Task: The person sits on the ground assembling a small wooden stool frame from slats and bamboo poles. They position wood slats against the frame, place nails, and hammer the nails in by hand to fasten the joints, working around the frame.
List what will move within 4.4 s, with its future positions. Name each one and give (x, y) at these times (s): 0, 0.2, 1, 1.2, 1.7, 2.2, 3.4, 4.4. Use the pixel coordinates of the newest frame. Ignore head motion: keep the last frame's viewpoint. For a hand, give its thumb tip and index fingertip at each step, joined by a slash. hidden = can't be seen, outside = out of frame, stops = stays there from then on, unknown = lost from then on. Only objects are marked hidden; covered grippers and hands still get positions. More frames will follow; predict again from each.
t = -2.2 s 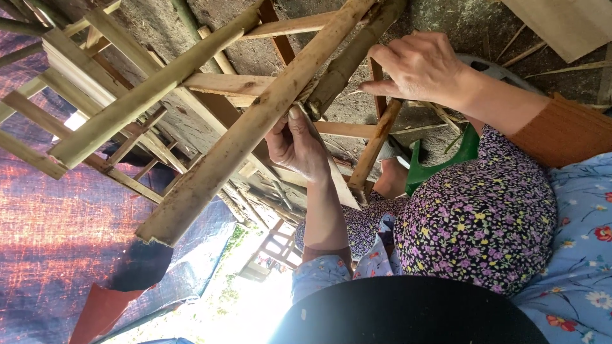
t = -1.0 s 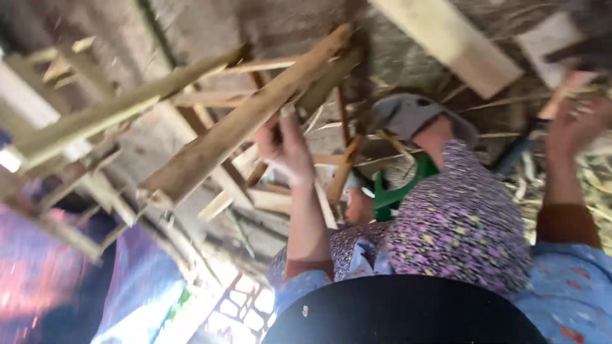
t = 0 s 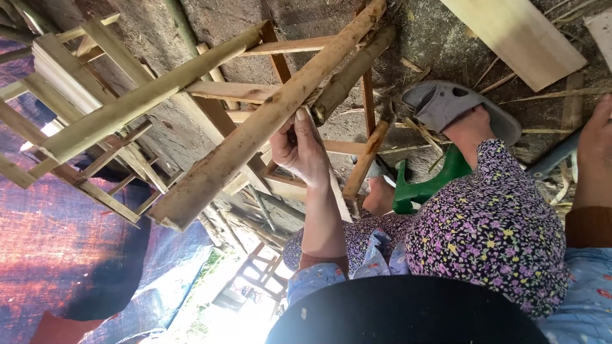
claw hammer with wooden handle and black grip: (574, 143) outside (440, 198) (377, 208) (342, 208) (324, 208) (289, 246) (284, 233)
left hand: (296, 108)/(298, 115) (302, 112)/(306, 120) (268, 148)/(268, 154) (271, 149)/(268, 152) (276, 142)/(275, 142) (282, 144)/(272, 142) (287, 110)/(287, 109) (284, 113)/(276, 109)
right hand: (597, 106)/(610, 104) outside (462, 210)/(448, 205) (404, 210)/(390, 196) (378, 204)/(351, 189) (361, 209)/(335, 190) (323, 233)/(299, 209) (320, 219)/(295, 200)

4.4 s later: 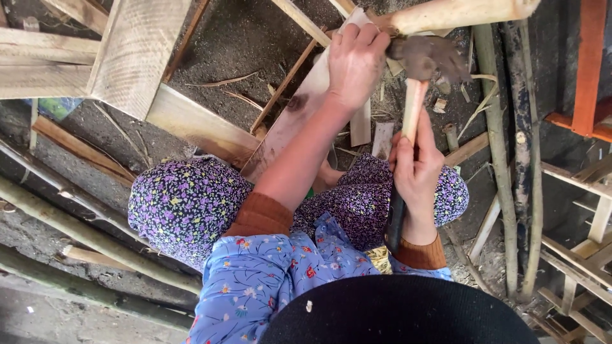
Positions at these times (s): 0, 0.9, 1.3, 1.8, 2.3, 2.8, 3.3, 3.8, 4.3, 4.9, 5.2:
claw hammer with wooden handle and black grip: (410, 129) (420, 128) (383, 137) (336, 144) (345, 146) (345, 146) (345, 146) (331, 143) (332, 141) (441, 156) (458, 169)
left hand: (380, 37)/(383, 28) (380, 36)/(384, 31) (389, 35)/(386, 33) (406, 39)/(407, 38) (401, 40)/(406, 35) (406, 38)/(408, 33) (403, 36)/(407, 29) (423, 43)/(427, 41) (424, 43)/(426, 43) (415, 41)/(412, 38) (414, 41)/(413, 36)
right hand: (404, 140)/(422, 105) (412, 137)/(431, 103) (381, 127)/(386, 108) (349, 127)/(351, 122) (417, 37)/(425, 38) (416, 34)/(423, 31) (409, 33)/(416, 35) (333, 135)/(351, 134) (322, 144)/(326, 144) (410, 156)/(431, 143) (425, 166)/(452, 145)

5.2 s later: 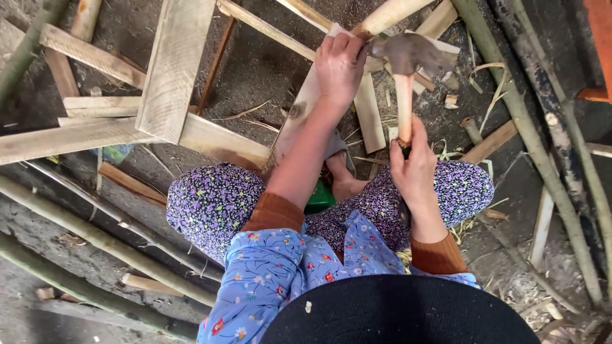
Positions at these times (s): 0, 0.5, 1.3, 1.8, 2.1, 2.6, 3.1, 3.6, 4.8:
claw hammer with wooden handle and black grip: (404, 124) (389, 122) (378, 119) (374, 120) (373, 119) (364, 118) (353, 117) (354, 117) (337, 116)
left hand: (364, 40)/(362, 37) (355, 42)/(354, 37) (348, 46)/(350, 35) (342, 48)/(345, 38) (344, 41)/(344, 39) (339, 50)/(342, 39) (335, 46)/(341, 34) (338, 38)/(339, 30) (334, 45)/(334, 35)
right hand: (398, 140)/(412, 115) (389, 138)/(404, 107) (385, 137)/(400, 104) (384, 135)/(396, 101) (383, 134)/(397, 103) (379, 134)/(391, 100) (375, 133)/(385, 98) (376, 130)/(387, 96) (368, 131)/(378, 96)

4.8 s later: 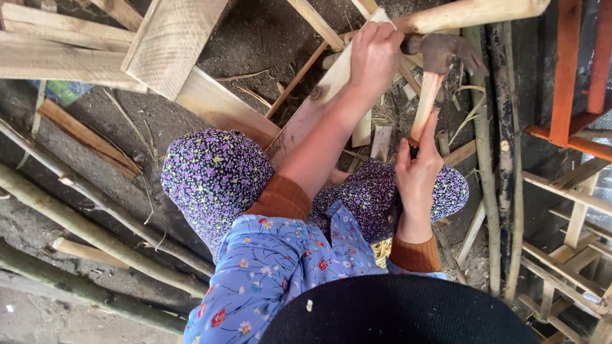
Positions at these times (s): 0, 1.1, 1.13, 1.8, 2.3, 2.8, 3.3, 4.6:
claw hammer with wooden handle and black grip: (421, 124) (430, 128) (431, 129) (427, 121) (425, 120) (424, 115) (414, 113) (421, 114)
right hand: (408, 144)/(436, 113) (413, 148)/(445, 117) (413, 148)/(444, 118) (416, 138)/(443, 108) (412, 136)/(439, 107) (412, 131)/(437, 101) (406, 130)/(428, 101) (409, 134)/(436, 102)

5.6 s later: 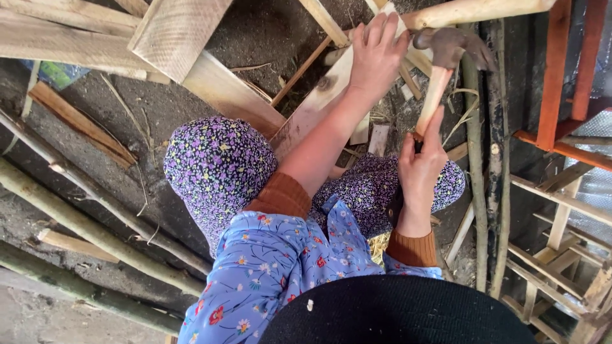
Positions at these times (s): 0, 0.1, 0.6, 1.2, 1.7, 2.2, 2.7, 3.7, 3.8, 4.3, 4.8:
claw hammer with wooden handle and black grip: (426, 119) (422, 121) (463, 168) (461, 173) (458, 167) (457, 147) (457, 138) (456, 130) (453, 128) (443, 125) (438, 126)
left hand: (396, 46)/(399, 33) (395, 48)/(400, 34) (426, 42)/(431, 37) (446, 50)/(450, 44) (437, 44)/(437, 43) (439, 45)/(442, 45) (434, 43)/(439, 41) (425, 38)/(430, 31) (425, 38)/(431, 32) (421, 36)/(429, 31) (416, 35)/(429, 26)
right hand: (412, 138)/(441, 106) (412, 138)/(438, 107) (446, 177)/(479, 149) (448, 177)/(480, 153) (443, 173)/(475, 148) (441, 161)/(478, 137) (438, 154)/(475, 128) (436, 149)/(471, 123) (435, 148)/(468, 122) (426, 145)/(458, 119) (421, 144)/(452, 117)

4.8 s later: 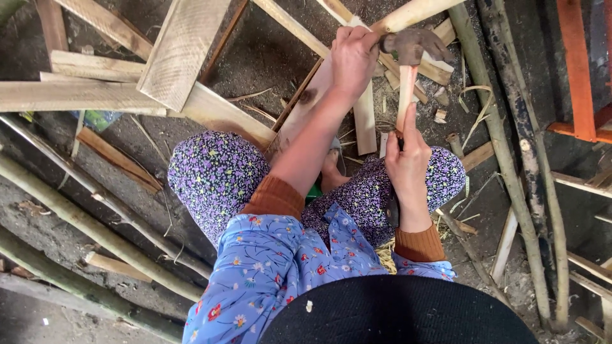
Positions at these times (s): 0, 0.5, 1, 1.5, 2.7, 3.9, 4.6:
claw hammer with wooden handle and black grip: (404, 115) (400, 115) (402, 112) (396, 111) (389, 109) stops
left hand: (374, 40)/(383, 31) (371, 40)/(381, 29) (372, 38)/(376, 33) (366, 40)/(369, 38) (362, 47)/(364, 34) stops
right hand: (395, 134)/(413, 104) (392, 133)/(409, 104) (394, 132)/(409, 104) (390, 131)/(403, 102) (384, 129)/(397, 98) stops

